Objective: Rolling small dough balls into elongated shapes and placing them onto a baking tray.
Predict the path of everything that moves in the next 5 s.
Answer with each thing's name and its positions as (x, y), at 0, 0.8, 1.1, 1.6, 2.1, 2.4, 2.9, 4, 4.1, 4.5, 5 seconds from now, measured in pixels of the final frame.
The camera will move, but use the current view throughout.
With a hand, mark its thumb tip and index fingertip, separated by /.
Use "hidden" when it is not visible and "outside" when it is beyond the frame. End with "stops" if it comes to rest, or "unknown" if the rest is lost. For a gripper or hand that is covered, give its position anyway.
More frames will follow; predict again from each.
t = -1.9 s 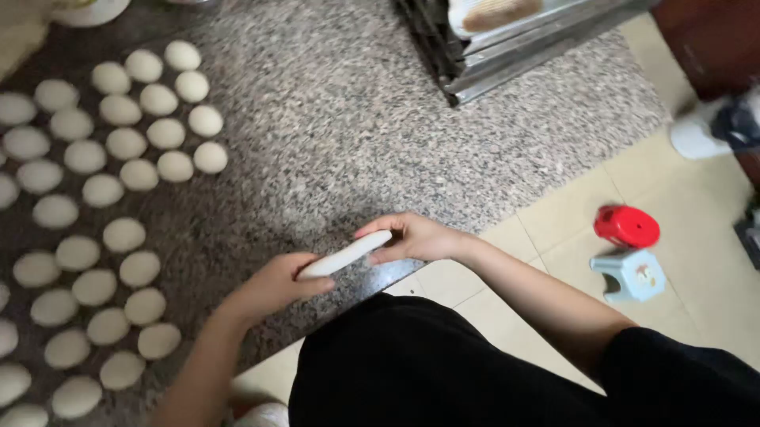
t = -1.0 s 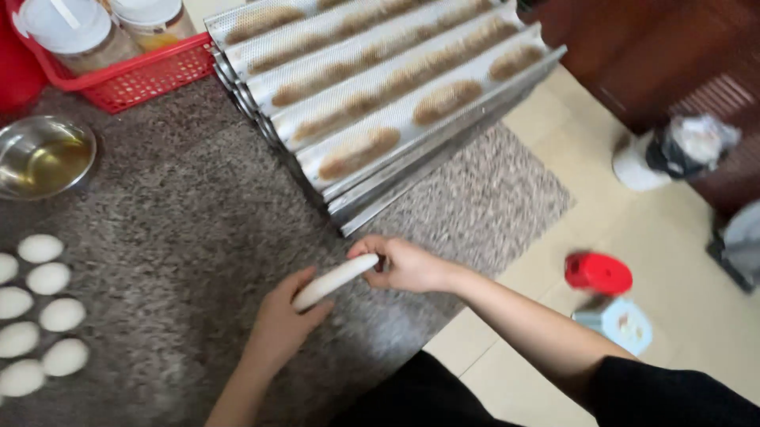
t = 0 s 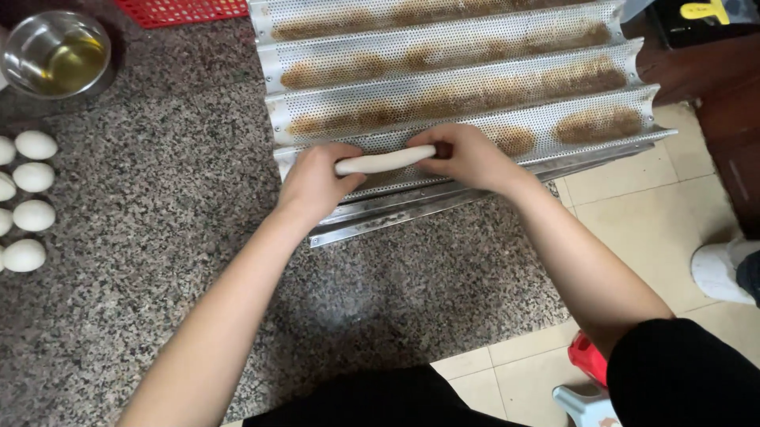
elongated white dough roll: (385, 160) (400, 160) (402, 159) (402, 181) stops
left hand: (359, 178)/(359, 156) (366, 176)/(368, 161) (367, 177)/(367, 159) (173, 222)/(173, 203) outside outside outside outside outside outside outside
right hand: (418, 170)/(411, 147) (441, 166)/(439, 150) (441, 168)/(436, 143) (288, 236)/(267, 234) (86, 303)/(65, 294) (41, 332)/(28, 321) (62, 323)/(69, 315) (20, 347)/(27, 332) (31, 345)/(35, 332) (37, 353)/(52, 340) outside

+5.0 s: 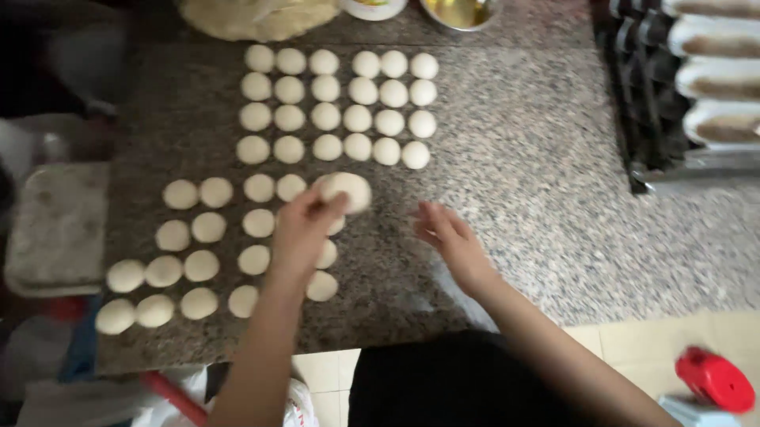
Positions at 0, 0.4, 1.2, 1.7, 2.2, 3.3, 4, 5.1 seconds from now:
white dough piece: (344, 192) (551, 241) outside (739, 310) (569, 277) (492, 203) (498, 207) (502, 218)
left hand: (348, 198)/(333, 187) (518, 249)/(489, 218) (644, 235)/(618, 252) (551, 229)/(557, 246) (473, 255)/(475, 265) (467, 224)/(466, 199) (465, 218)/(456, 201) (464, 228)/(461, 201)
right hand: (433, 204)/(418, 206) (510, 199)/(501, 231) (646, 228)/(620, 270) (632, 208)/(607, 240) (531, 250)/(523, 247) (483, 228)/(473, 200) (489, 221)/(476, 205) (493, 220)/(477, 202)

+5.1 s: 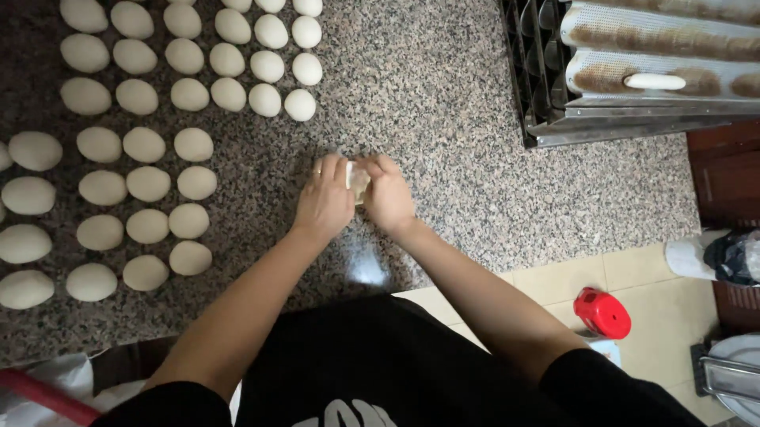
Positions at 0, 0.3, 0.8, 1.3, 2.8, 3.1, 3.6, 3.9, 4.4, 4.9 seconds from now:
white dough piece: (355, 179) (345, 172) (346, 183) (347, 188) (345, 195) (345, 201) (343, 201) (348, 202) stops
left hand: (345, 191)/(342, 162) (343, 204)/(347, 172) (342, 212)/(342, 184) (345, 223)/(349, 190) (343, 234)/(346, 196) (345, 241)/(348, 207) (338, 242)/(342, 204) (348, 241)/(350, 205) (347, 253)/(351, 218) (349, 245)/(353, 214)
right hand: (372, 183)/(356, 163) (367, 202)/(356, 176) (366, 214)/(353, 190) (359, 224)/(353, 194) (349, 232)/(355, 196) (350, 242)/(353, 208) (368, 228)/(356, 206) (352, 245)/(356, 206) (350, 255)/(356, 219) (358, 243)/(358, 214)

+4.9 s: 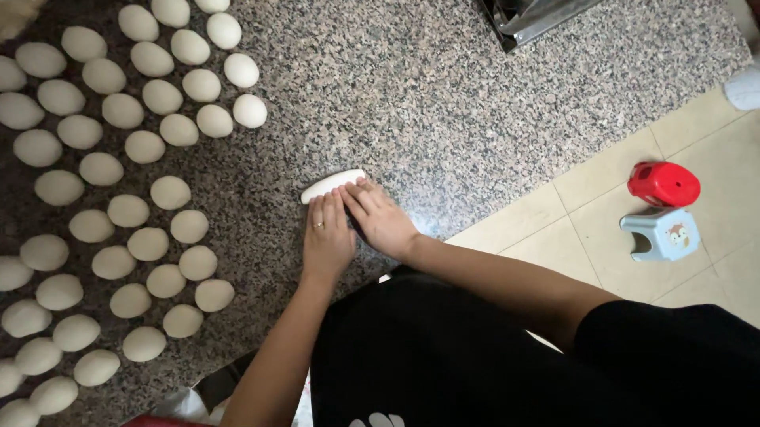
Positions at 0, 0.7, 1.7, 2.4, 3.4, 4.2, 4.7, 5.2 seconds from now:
white dough piece: (332, 185) (340, 186) (353, 193) (342, 193) hidden (326, 138) (341, 201) (350, 212)
left hand: (346, 223)/(338, 191) (320, 177)/(328, 164) (375, 206)/(334, 161) (371, 214)/(332, 166) (335, 145)/(305, 104) (329, 104)/(290, 64) (327, 230)/(302, 187) (332, 238)/(331, 218)
right hand: (354, 217)/(342, 189) (342, 167)/(334, 162) (346, 207)/(333, 170) (339, 225)/(331, 162) (316, 135)/(313, 94) (300, 99)/(306, 45) (368, 218)/(365, 163) (370, 224)/(369, 205)

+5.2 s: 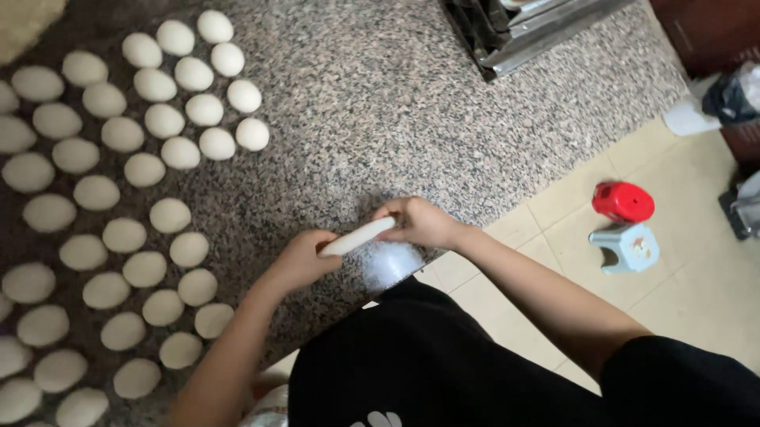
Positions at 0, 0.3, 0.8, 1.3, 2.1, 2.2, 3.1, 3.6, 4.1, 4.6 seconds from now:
white dough piece: (357, 236) (405, 211) (588, 50) outside outside outside hidden hidden hidden hidden
left hand: (343, 262)/(338, 243) (384, 240)/(369, 222) (512, 113)/(500, 97) outside outside outside (354, 274)/(341, 260) (202, 422)/(188, 407) outside outside
right hand: (379, 245)/(376, 228) (416, 228)/(409, 211) (581, 78)/(565, 59) outside outside outside (394, 216)/(380, 221) (266, 283)/(248, 287) (116, 302)/(102, 305) (133, 274)/(125, 266)

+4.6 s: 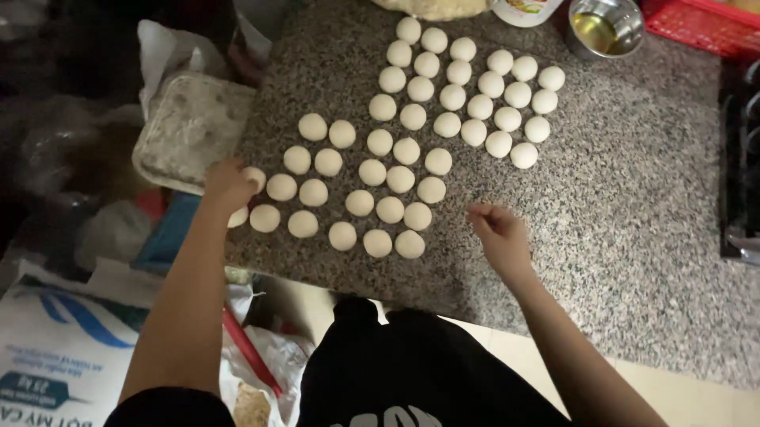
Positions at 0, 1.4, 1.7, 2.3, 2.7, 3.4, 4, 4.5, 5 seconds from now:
white dough piece: (252, 180) (681, 277) (689, 272) (659, 281) (581, 282) (569, 241) (555, 232) (545, 225) (545, 228)
left hand: (254, 181)/(242, 165) (661, 280)/(633, 280) (695, 240)/(671, 259) (648, 243)/(638, 271) (535, 241)/(552, 266) (507, 273)/(508, 268) (542, 238)/(548, 220) (531, 258)/(536, 230) (537, 244)/(544, 216)
right hand: (475, 220)/(470, 211) (681, 260)/(662, 281) (748, 268)/(696, 244) (697, 250)/(661, 270) (607, 273)/(587, 268) (561, 298)/(551, 266) (556, 248)/(556, 219) (553, 258)/(551, 234) (558, 247)/(557, 216)

